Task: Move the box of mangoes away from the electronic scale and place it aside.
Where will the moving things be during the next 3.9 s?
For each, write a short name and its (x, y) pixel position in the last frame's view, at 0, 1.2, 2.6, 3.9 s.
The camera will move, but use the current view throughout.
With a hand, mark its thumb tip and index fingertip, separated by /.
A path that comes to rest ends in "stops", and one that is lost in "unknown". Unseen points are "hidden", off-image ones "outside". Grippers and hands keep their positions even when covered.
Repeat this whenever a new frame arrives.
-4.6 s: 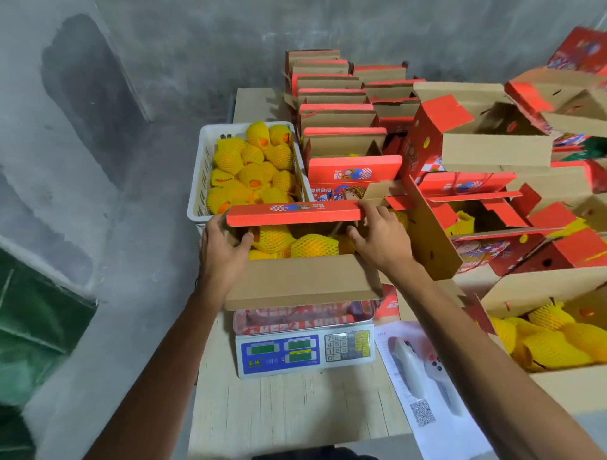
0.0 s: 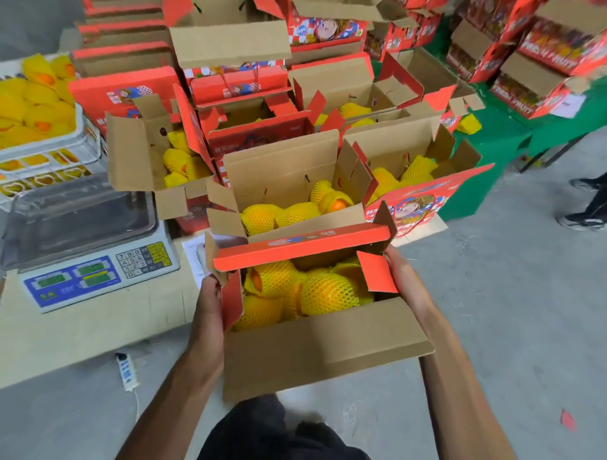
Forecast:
red cardboard box of mangoes: (308, 299) (296, 226) (303, 210) (288, 177)
left hand: (214, 273)/(241, 272) (221, 219)/(231, 222) (223, 179)/(232, 184) (264, 130)/(254, 125)
right hand: (377, 238)/(362, 252) (351, 175)/(343, 191) (312, 146)/(312, 139) (265, 109)/(255, 92)

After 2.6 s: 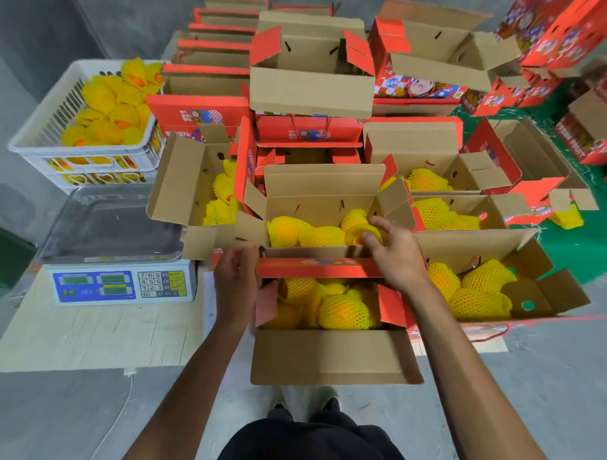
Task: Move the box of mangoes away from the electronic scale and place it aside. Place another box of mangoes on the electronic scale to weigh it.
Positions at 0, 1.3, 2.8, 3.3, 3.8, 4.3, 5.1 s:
red cardboard box of mangoes: (330, 311) (148, 272) stops
red cardboard box of mangoes: (308, 154) (309, 179) (293, 98) (194, 98) (3, 157) (48, 172) (108, 194)
left hand: (251, 247)/(259, 256) (316, 191)/(308, 181) (278, 65)/(291, 53) (101, 95)/(122, 82) outside outside outside/(11, 156)
right hand: (364, 232)/(366, 220) (326, 163)/(321, 142) (322, 2)/outside outside outside outside (69, 127)/(69, 122)

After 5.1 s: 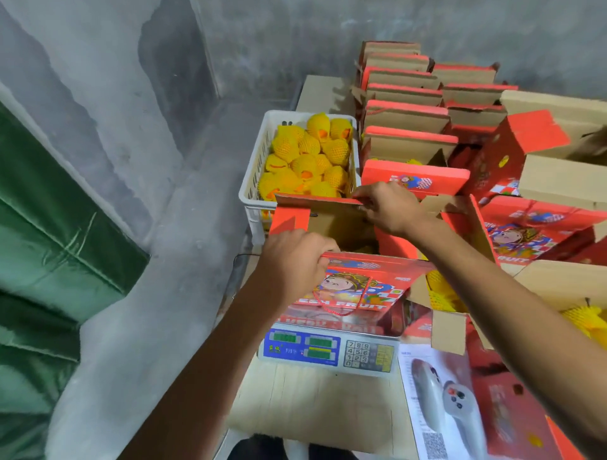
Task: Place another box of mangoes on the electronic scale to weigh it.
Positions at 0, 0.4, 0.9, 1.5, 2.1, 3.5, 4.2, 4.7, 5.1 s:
red cardboard box of mangoes: (341, 261) (338, 268) (341, 266) (341, 266) (341, 266) (322, 260) (322, 268) stops
electronic scale: (330, 337) (330, 337) (330, 337) (330, 337) (327, 338) (312, 336) stops
left hand: (328, 249)/(342, 242) (334, 286)/(327, 282) (275, 322)/(281, 327) (247, 352)/(263, 344) (259, 310)/(267, 320) (269, 287)/(267, 281) (259, 299)/(263, 302) (242, 311)/(269, 303) (221, 312)/(247, 304)
right hand: (360, 206)/(351, 198) (353, 250)/(350, 250) (371, 344)/(364, 339) (350, 349)/(349, 339) (385, 336)/(395, 331) (365, 302)/(370, 286) (377, 317)/(377, 321) (365, 320)/(344, 321) (358, 320)/(341, 320)

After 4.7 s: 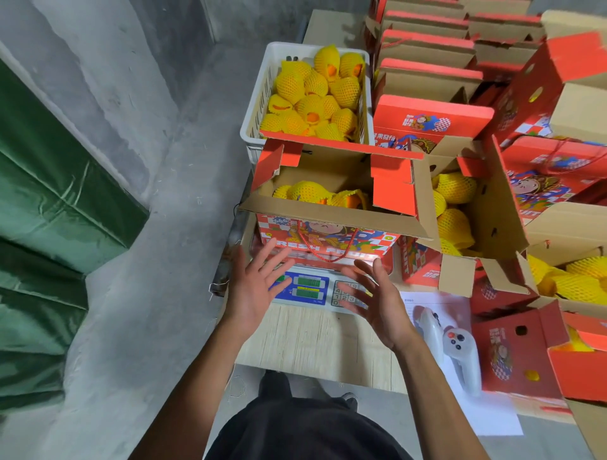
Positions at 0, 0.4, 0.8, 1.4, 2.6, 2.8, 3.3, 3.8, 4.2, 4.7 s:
mango in yellow foam net: hidden hidden hidden hidden (309, 145) (302, 130) (301, 124) (302, 125) (303, 125) (302, 120)
mango in yellow foam net: hidden hidden hidden hidden (322, 108) (319, 83) hidden hidden hidden (312, 96)
mango in yellow foam net: hidden hidden hidden hidden hidden (312, 101) (300, 96) (305, 105) (311, 113) (319, 114)
left hand: (247, 246)/(274, 243) (226, 244)/(252, 242) (242, 203)/(245, 202) (242, 81)/(267, 80) (297, 153)/(295, 133) (308, 141)/(296, 121) (309, 131)/(295, 120) (311, 133)/(295, 117) (311, 132)/(296, 119) (308, 129)/(301, 109)
right hand: (374, 258)/(351, 261) (367, 259)/(348, 260) (369, 215)/(357, 208) (314, 83)/(312, 71) (308, 123)/(336, 94) (301, 87)/(340, 79) (285, 102)/(305, 90) (288, 94)/(308, 104) (294, 106)/(308, 111) (307, 97)/(314, 89)

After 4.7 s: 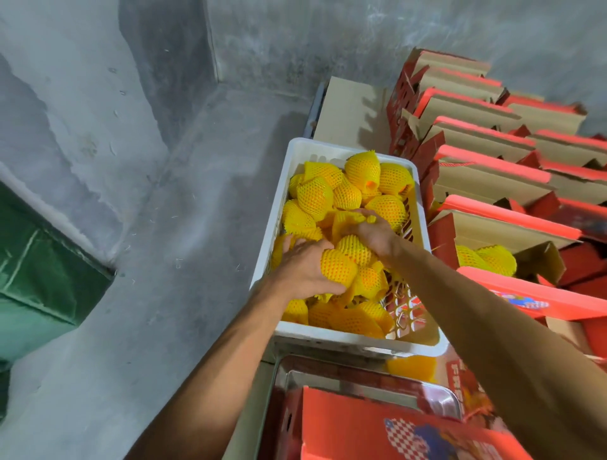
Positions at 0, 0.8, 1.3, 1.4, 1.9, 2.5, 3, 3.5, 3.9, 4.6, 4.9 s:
mango in yellow foam net: (336, 268) hidden hidden hidden hidden outside outside outside outside outside outside
mango in yellow foam net: (347, 226) (564, 387) outside outside outside outside outside outside outside outside outside
mango in yellow foam net: (355, 250) outside outside outside outside outside outside outside outside outside outside
left hand: (346, 290)/(333, 246) outside/(405, 368) unknown
right hand: (341, 229)/(350, 213) (580, 408)/(514, 383) outside outside outside outside outside outside outside outside outside

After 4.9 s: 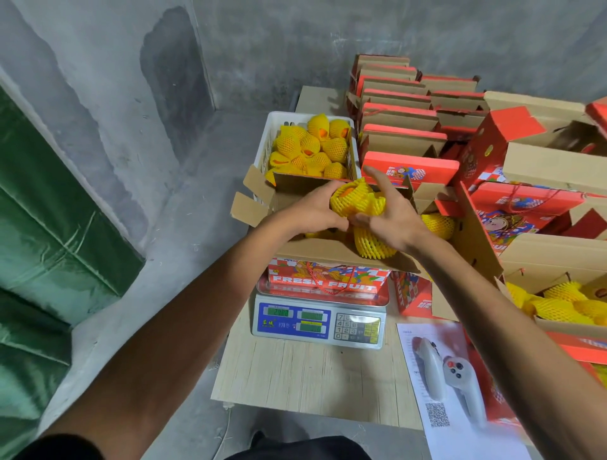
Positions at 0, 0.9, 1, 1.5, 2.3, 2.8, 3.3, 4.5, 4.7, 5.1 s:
mango in yellow foam net: (352, 200) (326, 196) (325, 196) (334, 221) stops
mango in yellow foam net: (375, 238) (370, 232) (371, 230) (369, 231) (350, 208) (377, 212) (368, 230) (380, 238) (378, 234) (340, 182)
left hand: (348, 228)/(347, 188) (341, 210)/(322, 185) (339, 212)/(315, 183) (342, 206)/(340, 202) (337, 198)/(342, 199) (331, 197)/(331, 179) (328, 200)/(330, 190) (317, 207)/(321, 201) (313, 204)/(316, 199) (311, 184)/(312, 175)
right hand: (353, 215)/(365, 164) (356, 207)/(391, 170) (360, 202)/(396, 172) (360, 197)/(372, 195) (351, 182)/(339, 193) (361, 216)/(392, 196) (362, 212)/(378, 205) (362, 239)/(366, 229) (357, 237)/(365, 222) (315, 170)/(330, 161)

